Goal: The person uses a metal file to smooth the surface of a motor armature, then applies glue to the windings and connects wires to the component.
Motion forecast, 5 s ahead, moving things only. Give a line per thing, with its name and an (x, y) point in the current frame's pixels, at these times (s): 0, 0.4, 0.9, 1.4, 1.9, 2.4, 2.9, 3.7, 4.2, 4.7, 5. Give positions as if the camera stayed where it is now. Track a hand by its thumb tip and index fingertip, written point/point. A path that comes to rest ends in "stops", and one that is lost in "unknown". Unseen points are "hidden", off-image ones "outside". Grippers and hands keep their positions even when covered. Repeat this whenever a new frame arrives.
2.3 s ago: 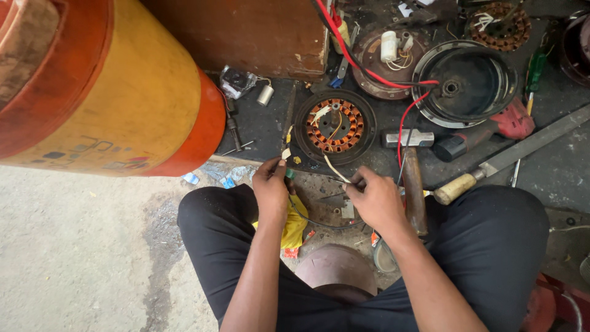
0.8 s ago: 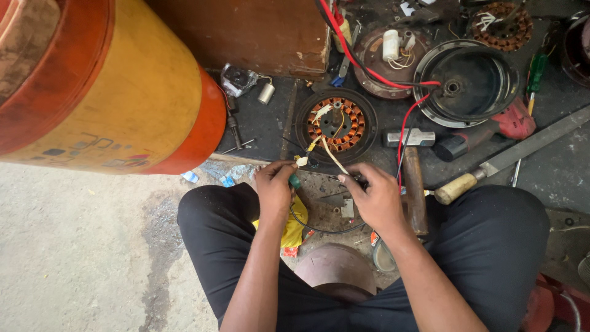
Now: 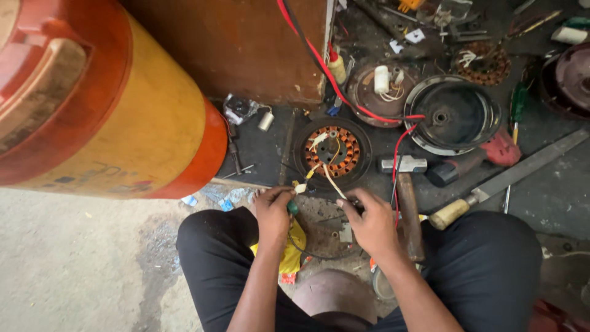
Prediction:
green-handled test probe with white and yellow tape: (301, 188) (299, 186) (299, 187) (298, 186) (298, 188) (286, 182) (288, 177) (311, 166) (308, 166) (308, 166) (302, 168)
white-sleeved test probe with yellow handle: (338, 192) (337, 191) (338, 191) (337, 192) (336, 194) (340, 192) (354, 179) stops
left hand: (290, 191)/(296, 190) (290, 190)/(296, 189) (289, 191)/(295, 190) (288, 191)/(294, 190) (289, 192)/(294, 190) (278, 187)/(283, 185) (287, 186)/(286, 179) (308, 178)/(309, 165) (303, 178)/(305, 167) (304, 178)/(305, 167) (298, 177)/(299, 167)
right hand: (338, 200)/(345, 195) (340, 201)/(345, 195) (339, 200)/(345, 194) (338, 200)/(343, 195) (336, 201)/(342, 196) (340, 200)/(346, 196) (350, 194)/(355, 179) (355, 191)/(356, 174) stops

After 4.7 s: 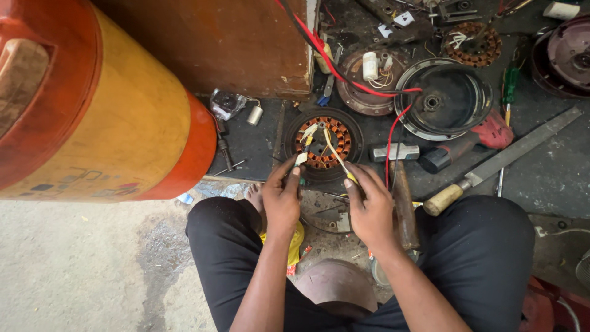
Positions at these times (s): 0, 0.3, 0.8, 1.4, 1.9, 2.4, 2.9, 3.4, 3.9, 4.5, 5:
green-handled test probe with white and yellow tape: (301, 159) (295, 161) (294, 165) (293, 165) (293, 166) stops
white-sleeved test probe with yellow handle: (343, 165) (346, 165) (337, 170) (336, 171) (338, 170) (334, 175) stops
left hand: (298, 171)/(298, 159) (291, 171)/(292, 160) (287, 172)/(288, 164) stops
right hand: (348, 182)/(348, 165) (349, 182)/(350, 165) (345, 187)/(345, 170) (344, 187)/(343, 170) (345, 186)/(346, 170) (338, 190)/(338, 173) stops

